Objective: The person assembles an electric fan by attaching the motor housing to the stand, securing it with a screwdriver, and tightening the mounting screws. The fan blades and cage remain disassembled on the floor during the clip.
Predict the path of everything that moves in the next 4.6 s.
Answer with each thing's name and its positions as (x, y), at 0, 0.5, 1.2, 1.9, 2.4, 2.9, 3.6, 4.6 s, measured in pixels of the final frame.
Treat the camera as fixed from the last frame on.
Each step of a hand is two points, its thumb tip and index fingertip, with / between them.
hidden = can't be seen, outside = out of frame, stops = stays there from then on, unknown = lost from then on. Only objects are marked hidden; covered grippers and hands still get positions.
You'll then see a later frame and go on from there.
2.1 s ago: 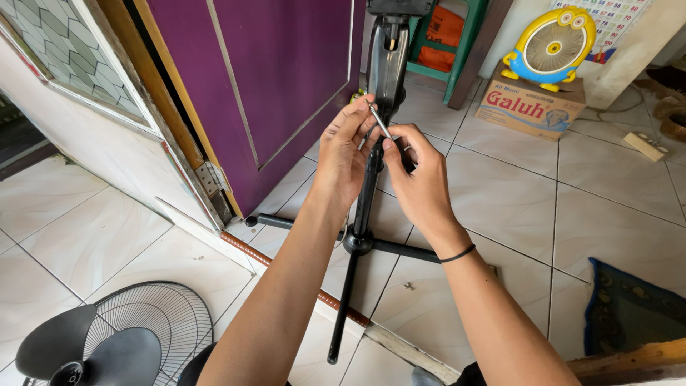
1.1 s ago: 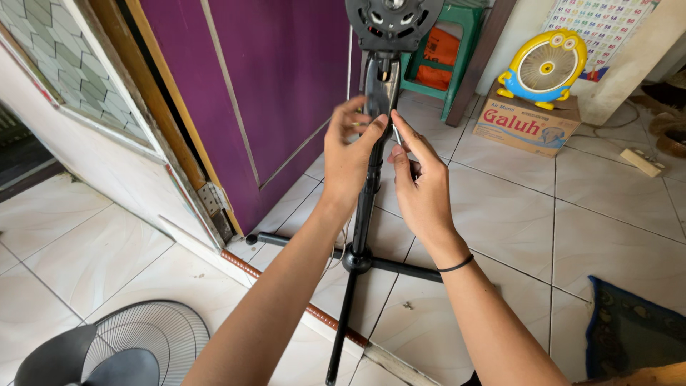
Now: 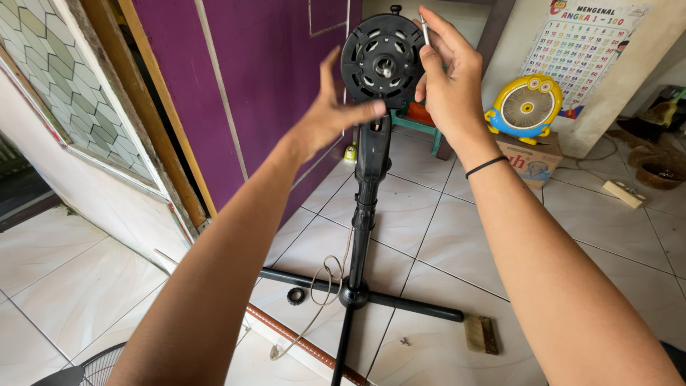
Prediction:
black pedestal fan stand with motor housing: (367, 195) (366, 190) (363, 186) (358, 208) (354, 222) stops
screwdriver with metal shaft and black handle: (427, 38) (425, 30) hidden hidden hidden (413, 44) stops
left hand: (384, 109)/(337, 43) (389, 136)/(368, 96) (389, 127)/(372, 92) (385, 134)/(362, 101) (379, 151)/(359, 117) (375, 153)/(351, 112) (358, 90)/(343, 10) (355, 114)/(356, 4)
right hand: (425, 46)/(422, 8) (423, 39)/(413, 11) (429, 27)/(421, 35) (428, 32)/(412, 39) (412, 36)/(402, 50) (403, 47)/(398, 27) (407, 46)/outside (404, 51)/outside

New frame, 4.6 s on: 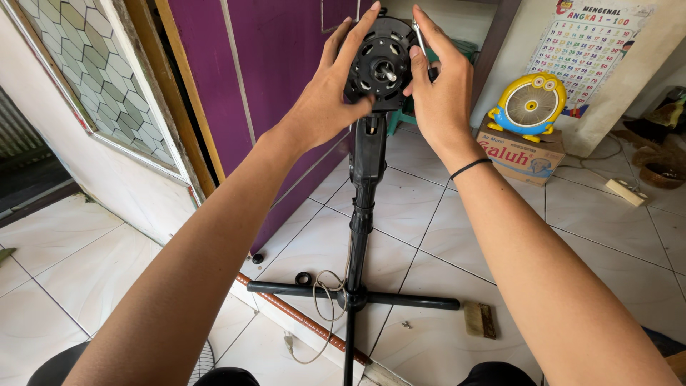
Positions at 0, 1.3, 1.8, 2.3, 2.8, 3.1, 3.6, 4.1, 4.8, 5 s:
screwdriver with metal shaft and black handle: (421, 42) (423, 37) (398, 24) (409, 32) (409, 36) (407, 36) (414, 51) (441, 38) (459, 127) (451, 148)
left hand: (367, 108)/(371, 11) (383, 120)/(332, 67) (374, 116)/(364, 107) (387, 115)/(370, 102) (389, 99)/(343, 39) (388, 103)/(346, 38) (391, 112)/(347, 42) (378, 106)/(341, 38) (441, 142)/(434, 124) (444, 136)/(439, 122)
right hand: (412, 51)/(415, 7) (424, 50)/(417, 14) (403, 32)/(391, 9) (408, 38)/(401, 26) (406, 39)/(401, 25) (409, 45)/(399, 26) (410, 55)/(404, 34) (437, 49)/(432, 23) (456, 134)/(456, 109) (448, 157)/(446, 131)

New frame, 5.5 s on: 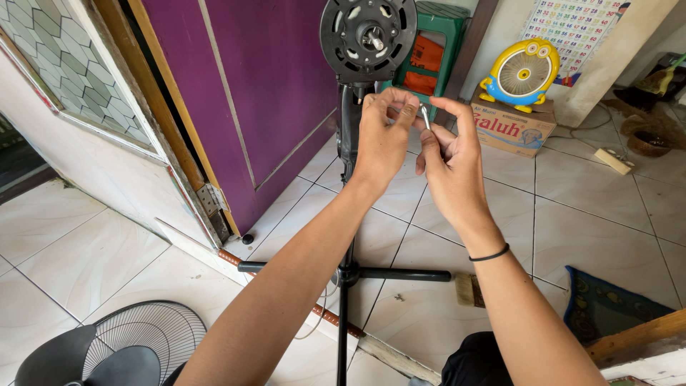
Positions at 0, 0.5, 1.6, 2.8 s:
screwdriver with metal shaft and black handle: (427, 121) (426, 117) (424, 115) (382, 73)
left hand: (415, 100)/(418, 106) (411, 100)/(416, 102) (415, 101)/(416, 99) (355, 89)/outside
right hand: (422, 133)/(432, 102) (423, 129)/(430, 106) (421, 125)/(420, 97) (387, 84)/(374, 58)

